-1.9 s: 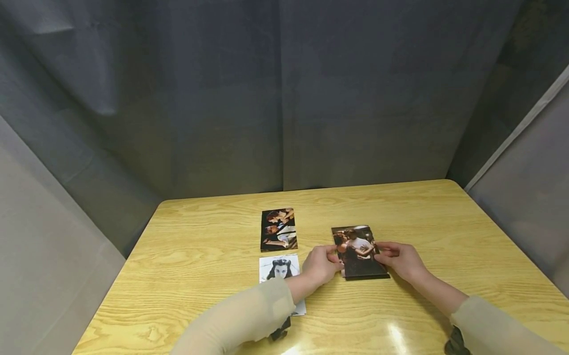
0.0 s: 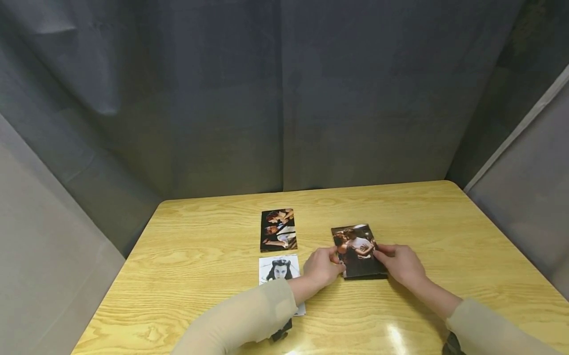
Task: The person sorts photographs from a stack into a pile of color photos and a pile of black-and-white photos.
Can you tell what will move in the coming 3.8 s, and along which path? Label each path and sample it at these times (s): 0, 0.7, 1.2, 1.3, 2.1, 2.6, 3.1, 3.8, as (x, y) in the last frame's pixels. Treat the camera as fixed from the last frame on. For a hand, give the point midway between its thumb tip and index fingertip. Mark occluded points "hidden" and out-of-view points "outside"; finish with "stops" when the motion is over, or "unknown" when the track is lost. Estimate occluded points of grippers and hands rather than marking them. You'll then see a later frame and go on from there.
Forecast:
left hand: (348, 253) (351, 262) (352, 263) (352, 263) (352, 259) (351, 260) (351, 264) (349, 255)

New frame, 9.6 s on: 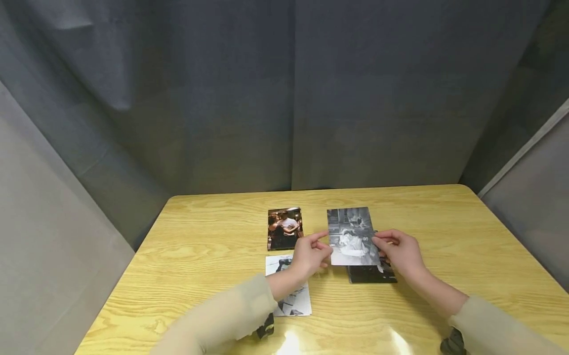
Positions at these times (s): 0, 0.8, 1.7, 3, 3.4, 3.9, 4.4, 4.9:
black-and-white photo of a figure in white: (352, 236) (295, 258) (287, 284) stops
color photo of a woman in a purple hat: (372, 271) (372, 271) (372, 271) (372, 271) (365, 256) (368, 255) stops
left hand: (338, 239) (284, 260) (274, 282) (348, 254) (355, 262) (357, 261) (357, 263) (356, 256)
right hand: (379, 236) (323, 257) (316, 279) (395, 251) (394, 253) stops

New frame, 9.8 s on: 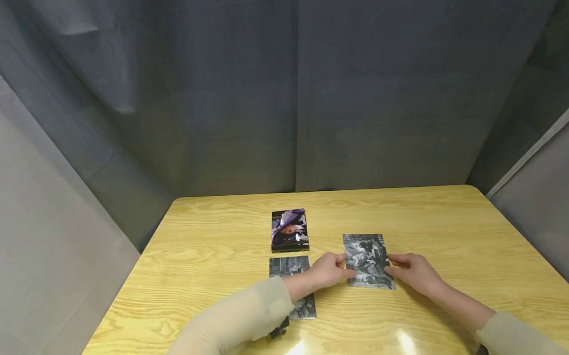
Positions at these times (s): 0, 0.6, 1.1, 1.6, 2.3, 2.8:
black-and-white photo of a group scene: (368, 260) (369, 261) (368, 260) (351, 246) (294, 263) (290, 283)
left hand: (357, 271) (356, 258) (353, 258) (336, 246) (283, 263) (278, 283)
right hand: (392, 261) (393, 258) (394, 257) (378, 243) (324, 262) (319, 282)

